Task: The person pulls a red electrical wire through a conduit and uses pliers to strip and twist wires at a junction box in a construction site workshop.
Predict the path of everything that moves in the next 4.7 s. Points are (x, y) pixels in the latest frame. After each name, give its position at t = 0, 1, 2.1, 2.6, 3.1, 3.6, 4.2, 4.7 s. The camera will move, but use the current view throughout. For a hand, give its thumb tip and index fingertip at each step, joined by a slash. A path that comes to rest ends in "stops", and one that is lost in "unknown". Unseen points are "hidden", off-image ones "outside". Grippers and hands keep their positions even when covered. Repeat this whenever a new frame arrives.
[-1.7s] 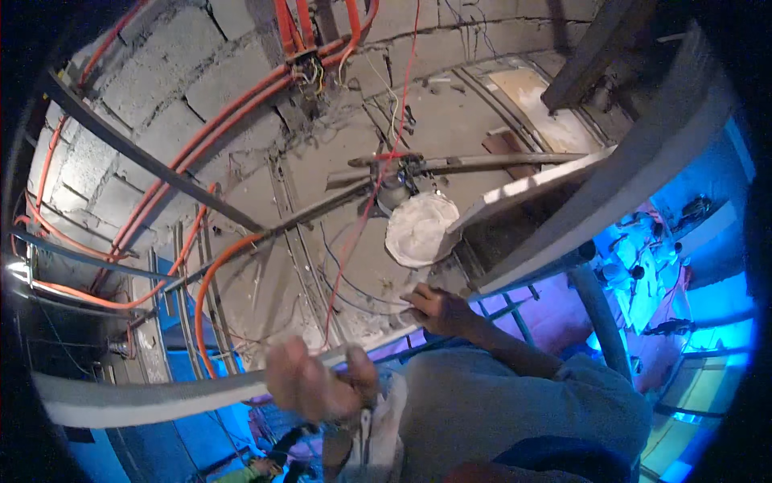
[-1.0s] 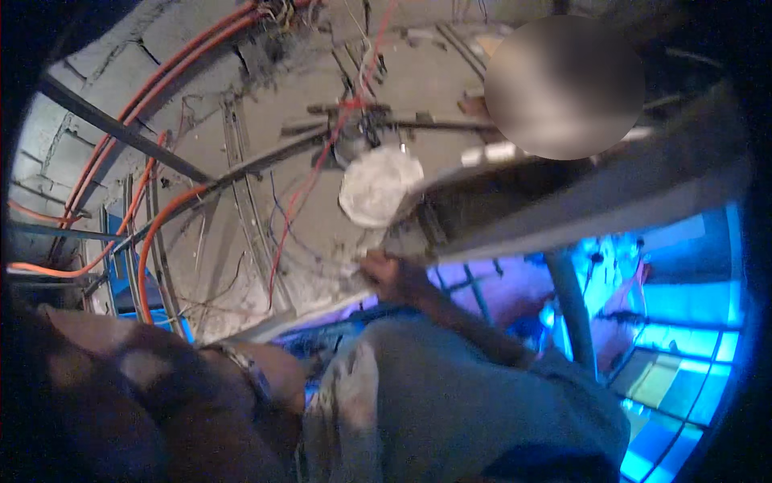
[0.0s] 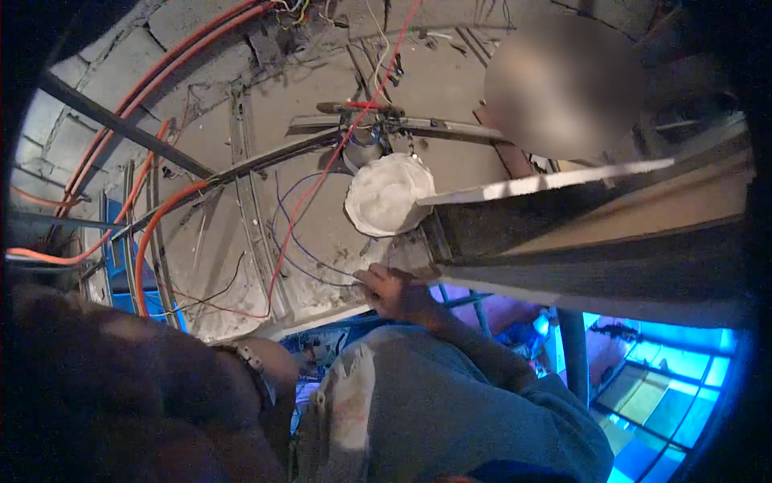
broken drywall piece: (543, 182) (535, 190) (581, 196) (587, 193) (577, 184) stops
slim black hand tool: hidden hidden hidden hidden (377, 289) (372, 282) (202, 15) (253, 14)
right hand: (365, 296)/(360, 281) (371, 302)/(362, 284) (365, 307)/(362, 291) (375, 305)/(373, 290) (370, 292)/(364, 280) (361, 286)/(355, 274) (179, 33)/(184, 24) (330, 0)/outside

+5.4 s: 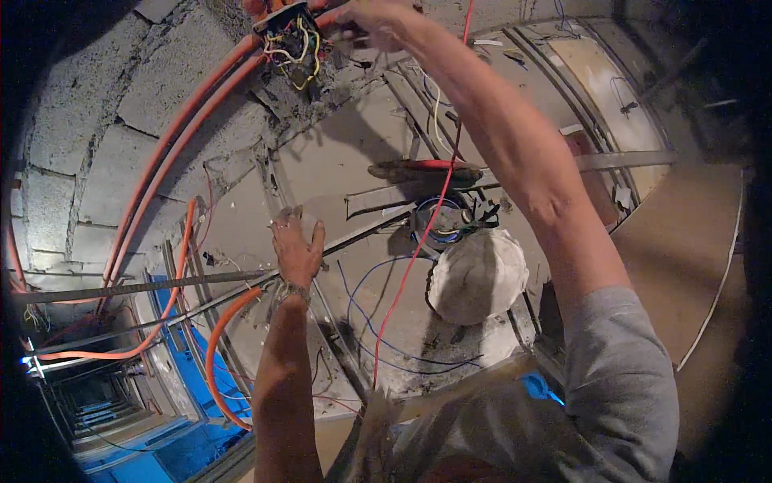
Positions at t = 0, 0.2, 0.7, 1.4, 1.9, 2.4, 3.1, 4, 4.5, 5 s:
slim black hand tool: (325, 56) (340, 53) (339, 32) (321, 40) (321, 35) (322, 29) (333, 35) hidden hidden (360, 54)
left hand: (317, 226)/(298, 210) (318, 225)/(303, 208) (318, 226)/(304, 211) (315, 226)/(305, 214) (316, 226)/(306, 215) (318, 227)/(306, 214) (317, 229)/(305, 217) (317, 226)/(307, 216) (314, 228)/(305, 218) (332, 218)/(324, 210)
right hand: (316, 32)/(314, 34) (322, 43)/(325, 44) (324, 41)/(329, 39) (300, 46)/(311, 28) (305, 49)/(317, 38) (296, 30)/(305, 23) (316, 6)/(311, 15) (312, 28)/outside (304, 41)/(315, 37) (319, 33)/(311, 22)

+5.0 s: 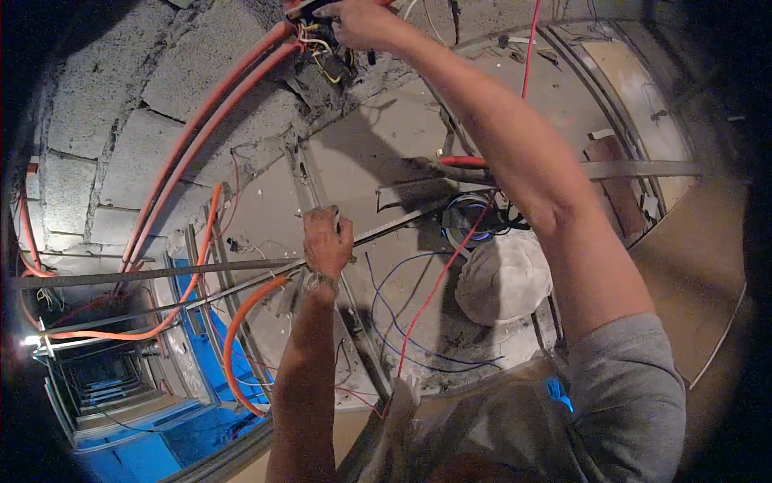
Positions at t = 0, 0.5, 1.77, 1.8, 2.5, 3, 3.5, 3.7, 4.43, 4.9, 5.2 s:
slim black hand tool: (370, 53) (354, 56) (358, 53) (353, 55) (353, 54) (353, 52) (346, 65) (354, 59) (362, 53) (367, 50) hidden
left hand: (344, 220)/(335, 211) (332, 229)/(321, 221) (335, 224)/(325, 218) (333, 226)/(323, 219) (335, 225)/(325, 217) (332, 228)/(322, 220) (331, 234)/(321, 223) (332, 224)/(323, 216) (337, 224)/(327, 218) (339, 218)/(330, 213) (319, 232)/(314, 229)
right hand: (328, 32)/(319, 21) (299, 31)/(281, 26) (320, 30)/(303, 27) (315, 32)/(297, 30) (321, 33)/(319, 35) (315, 35)/(305, 36) (303, 45)/(301, 43) (312, 34)/(309, 34) (314, 33)/(319, 34) (316, 30)/(316, 26) (252, 38)/(256, 32)

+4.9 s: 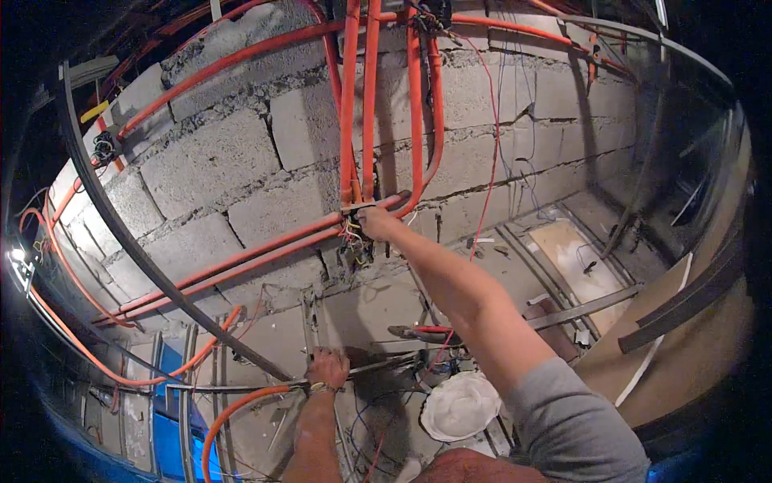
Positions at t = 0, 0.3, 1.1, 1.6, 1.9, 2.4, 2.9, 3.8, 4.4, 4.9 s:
left hand: (344, 361)/(336, 357) (323, 370)/(319, 367) (345, 371)/(337, 361) (345, 370)/(332, 359) (344, 370)/(334, 360) (341, 369)/(332, 360) (345, 368)/(335, 360) (342, 371)/(332, 362) (341, 377)/(332, 367) (339, 371)/(332, 364)
right hand: (359, 225)/(359, 220) (329, 220)/(330, 216) (346, 43)/(350, 42) outside outside outside outside outside outside/(402, 7) (401, 311)/(404, 311)

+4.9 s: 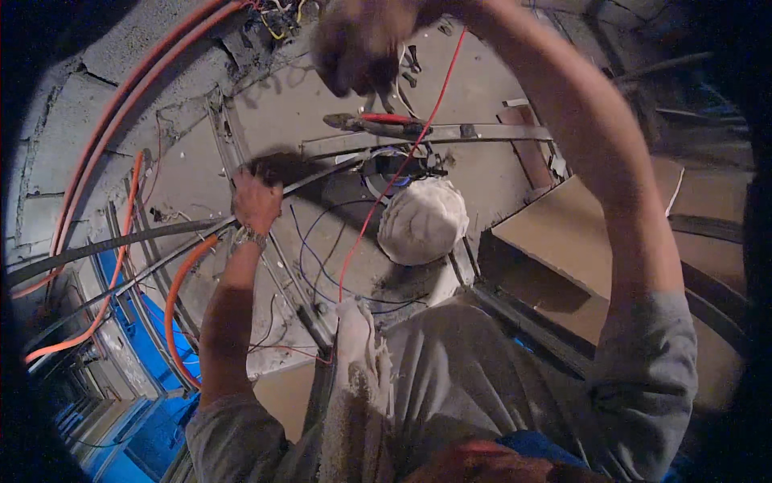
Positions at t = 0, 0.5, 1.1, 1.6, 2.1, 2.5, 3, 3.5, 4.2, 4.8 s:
red-handled pliers: (372, 123) (370, 106) (353, 61) (346, 100) (324, 70) (343, 46) hidden hidden hidden hidden
left hand: (272, 181)/(261, 172) (270, 170)/(254, 165) (262, 121)/(254, 94) unknown
right hand: (358, 104)/(360, 101) (389, 123)/(387, 115) (339, 66)/(354, 77) (344, 120)/(363, 123) (323, 98)/(337, 104) (347, 83)/(362, 90) unknown

